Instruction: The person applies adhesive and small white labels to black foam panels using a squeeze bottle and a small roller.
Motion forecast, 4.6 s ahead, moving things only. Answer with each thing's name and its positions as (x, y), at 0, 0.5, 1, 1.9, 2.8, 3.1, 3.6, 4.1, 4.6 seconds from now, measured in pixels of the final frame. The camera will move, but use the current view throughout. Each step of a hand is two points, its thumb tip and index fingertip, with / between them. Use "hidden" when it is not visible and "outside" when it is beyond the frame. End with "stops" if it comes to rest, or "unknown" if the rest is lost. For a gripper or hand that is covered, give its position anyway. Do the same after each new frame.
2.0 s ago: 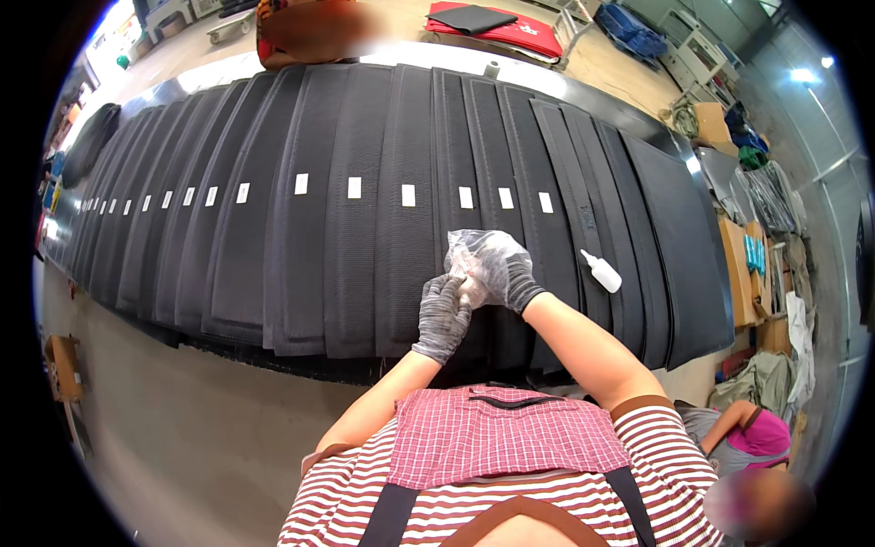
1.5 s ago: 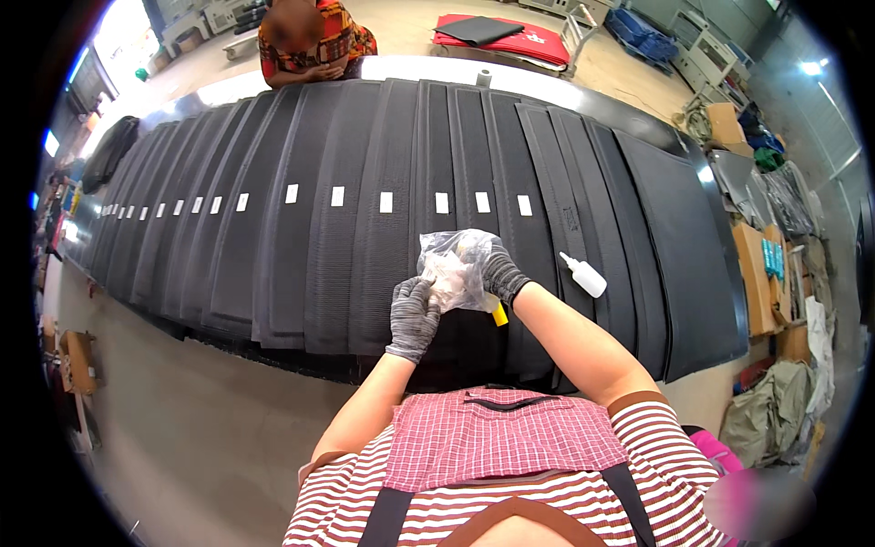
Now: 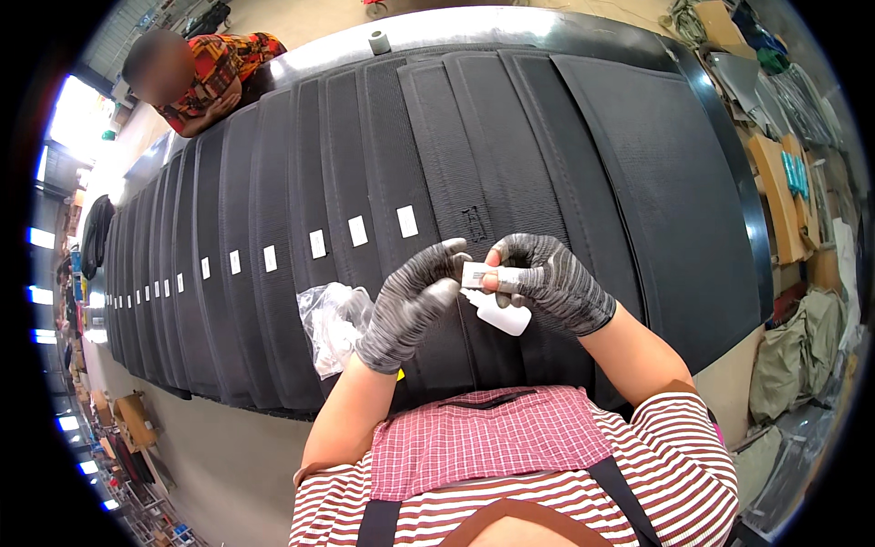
clear plastic bag of labels: (335, 325) (335, 325) (335, 325) (335, 325) (312, 330) (325, 324) (334, 314) stops
small roller with yellow handle: (399, 372) (399, 372) (399, 372) hidden (376, 318) (452, 284) (500, 218) (510, 262) (493, 292)
small white label: (480, 275) (483, 249) (489, 240) (478, 227) stops
left hand: (456, 286)/(463, 262) (467, 269)/(470, 260) (445, 258)/(447, 244) (460, 259)/(466, 242) (330, 350)/(325, 334) (293, 367)/(285, 354) (319, 356)/(308, 342) (321, 356)/(310, 342) (327, 361)/(312, 344)
right hand: (488, 278)/(487, 272) (502, 249)/(497, 250) (496, 231)/(498, 227) (481, 216)/(484, 210) (388, 355)/(381, 335) (470, 325)/(467, 267) (503, 246)/(505, 205) (511, 285)/(512, 245) (504, 324)/(498, 278)

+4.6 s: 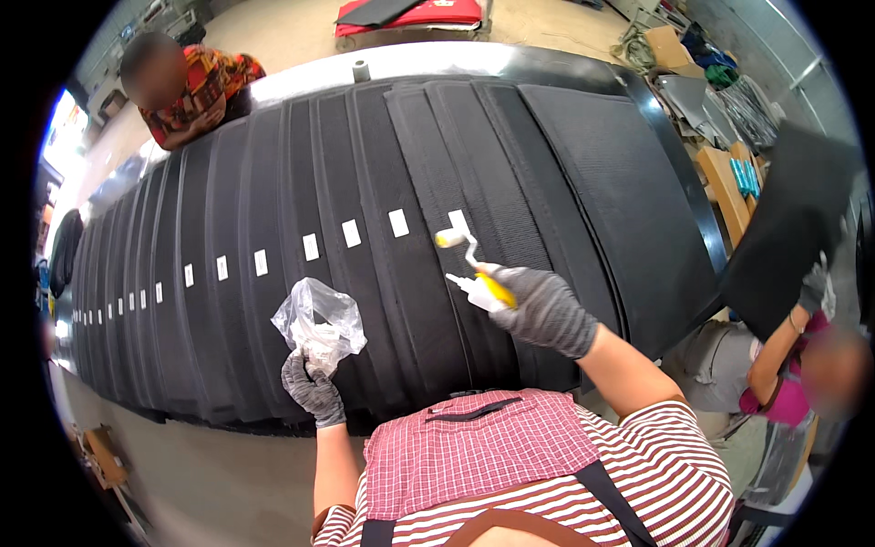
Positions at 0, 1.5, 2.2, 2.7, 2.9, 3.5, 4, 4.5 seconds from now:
clear plastic bag of labels: (319, 323) (324, 320) (342, 322) (346, 325) (349, 324) (352, 320) (352, 310) (379, 307)
white glue squeeze bottle: (481, 294) (481, 294) (481, 294) (481, 294) (481, 294) (481, 294) (481, 294) (497, 285)
small roller with yellow handle: (480, 272) (411, 292) (411, 292) (411, 292) (411, 292) (411, 297) (402, 296) (401, 311)
left hand: (315, 367)/(297, 353) (364, 375)/(362, 354) (361, 352)/(327, 334) (373, 351)/(336, 333) (373, 356)/(336, 339) (368, 357)/(355, 345) (360, 347)/(345, 337) (381, 353)/(371, 334)
right hand: (491, 302)/(481, 263) (482, 410)/(482, 395) (362, 316)/(356, 315) (376, 325)/(366, 314) (400, 333)/(395, 318) (415, 316)/(429, 296) (401, 324)/(419, 299) (482, 301)/(493, 272)

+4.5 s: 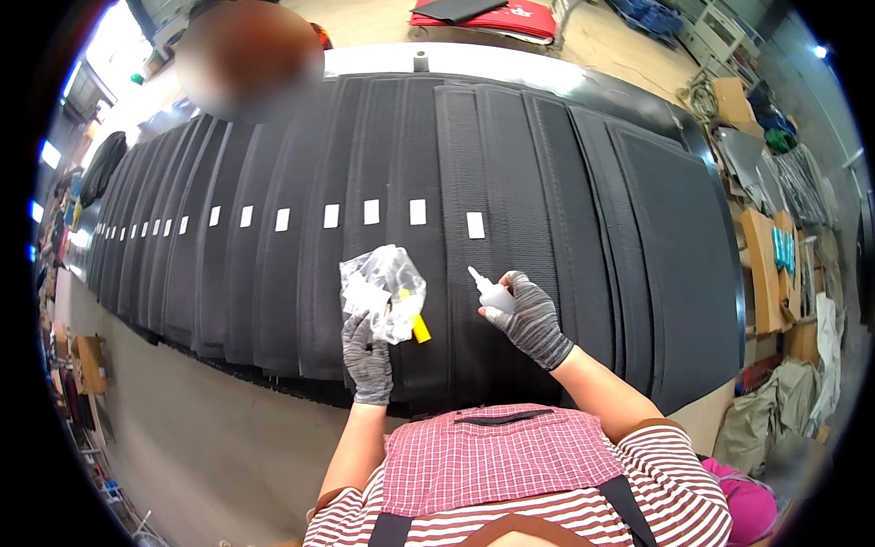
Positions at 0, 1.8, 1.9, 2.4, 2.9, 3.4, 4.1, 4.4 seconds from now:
clear plastic bag of labels: (383, 291) (363, 314) stops
white glue squeeze bottle: (498, 298) (549, 232) (548, 234) (543, 216) (552, 222) (548, 243) (543, 225) (545, 231)
left hand: (375, 336)/(370, 316) (380, 346)/(355, 326) stops
right hand: (482, 311)/(501, 285) (537, 242)/(549, 229) (537, 244)/(549, 231) (529, 226)/(544, 208) (538, 228)/(550, 218) (539, 247)/(548, 235) (534, 227)/(543, 219) (537, 233)/(546, 222)

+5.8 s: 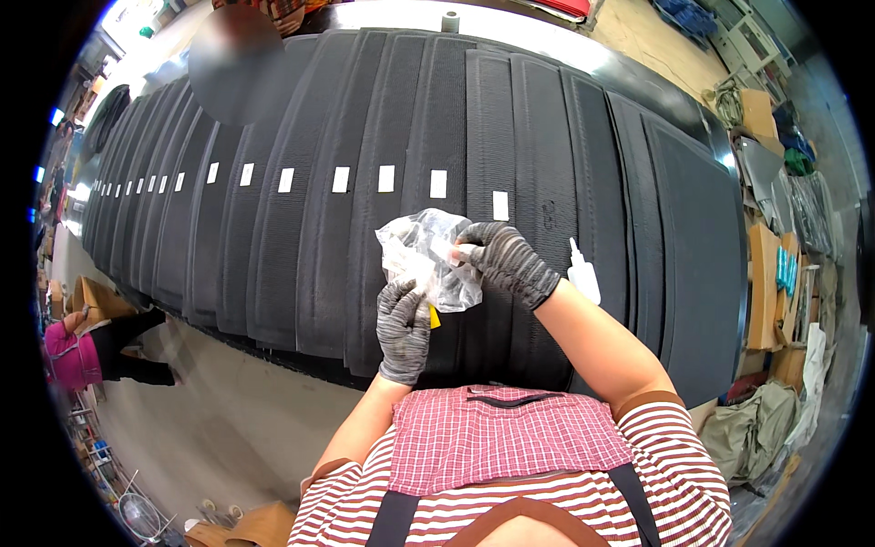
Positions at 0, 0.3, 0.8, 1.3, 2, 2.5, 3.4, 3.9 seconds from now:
clear plastic bag of labels: (428, 260) (427, 258) (410, 249) (410, 249) (410, 249) (394, 249) (433, 267) (450, 271)
small roller with yellow handle: (432, 312) (432, 312) (432, 312) (432, 312) (432, 312) (422, 283) (576, 214) (564, 243)
small white label: (453, 253) (532, 231) (558, 227) (538, 223) (550, 213) (559, 212) stops
left hand: (422, 304)/(421, 289) (421, 310)/(414, 285) (553, 224)/(548, 220) (533, 216)/(527, 208) (543, 192)/(548, 164) (371, 259)/(376, 249) (405, 270)/(405, 256) (423, 268)/(424, 250)
right hand: (450, 254)/(456, 253) (538, 233)/(537, 236) (587, 234)/(583, 238) (579, 238)/(575, 231) (557, 243)/(552, 227) (427, 316)/(435, 297) (565, 239)/(573, 207) (552, 269)/(563, 237)

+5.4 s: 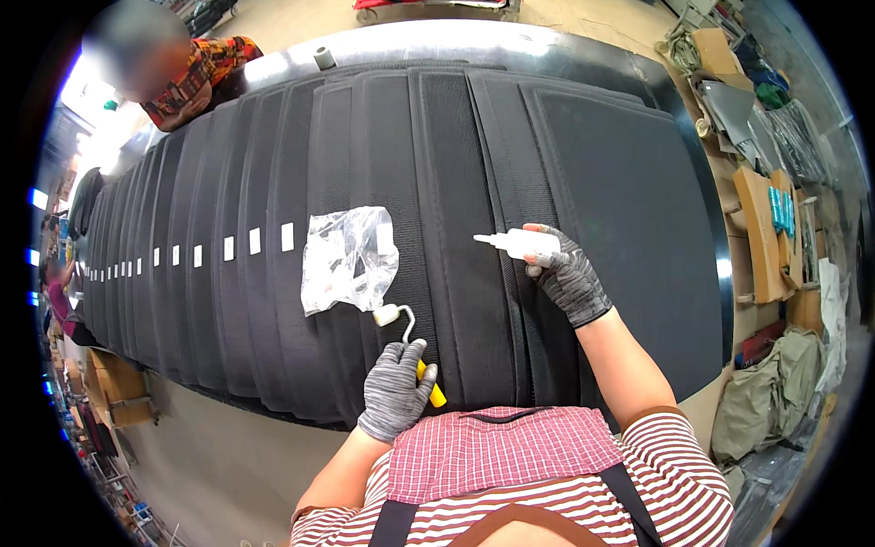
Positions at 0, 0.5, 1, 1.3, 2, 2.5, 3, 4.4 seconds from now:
white glue squeeze bottle: (528, 245) (497, 237) (490, 251) (496, 269) (498, 240) (505, 265) (495, 250) (494, 261)
left hand: (428, 368)/(418, 343) (427, 357)/(429, 342) (425, 354)/(427, 342) (425, 354)/(427, 342) (422, 354)/(427, 342) (425, 354)/(426, 341) (425, 354)/(426, 341) (364, 287)/(350, 273)
right hand: (528, 246)/(523, 227) (492, 244)/(502, 222) (491, 261)/(495, 235) (494, 277)/(499, 251) (496, 246)/(502, 223) (501, 273)/(505, 249) (494, 258)/(499, 237) (492, 261)/(498, 242)

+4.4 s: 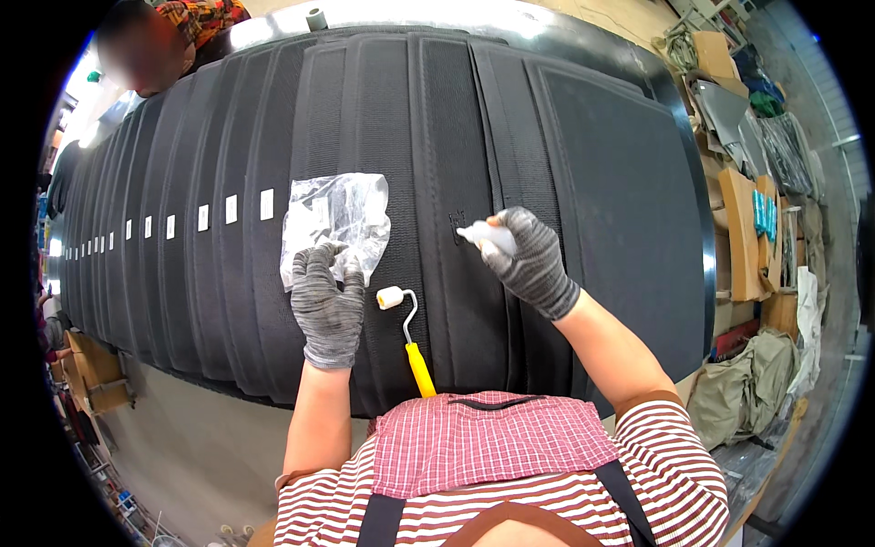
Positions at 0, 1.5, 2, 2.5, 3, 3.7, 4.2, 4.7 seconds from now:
clear plastic bag of labels: (336, 227) (349, 227) (354, 240) (342, 239) (342, 239) (342, 239) (323, 233) (336, 246)
white glue squeeze bottle: (489, 238) (500, 289) stops
small roller with yellow handle: (410, 343) (410, 343) (410, 343) (410, 343) (410, 343) (410, 343) (448, 312) (490, 220)
small white label: hidden hidden (394, 249) (473, 248) (459, 235) (460, 227) stops
left hand: (348, 262)/(333, 246) (315, 262)/(311, 254) (348, 261)/(326, 236) (425, 261)/(430, 247) (424, 268)/(444, 245) (407, 260)/(427, 232) (356, 254)/(362, 227) (388, 298)/(393, 277)
right hand: (486, 239)/(494, 219) (349, 265)/(351, 252) (413, 233)/(410, 239) (476, 231)/(471, 227) (458, 224)/(455, 219) (448, 287)/(442, 262) (458, 340)/(450, 304) (489, 238)/(490, 224)

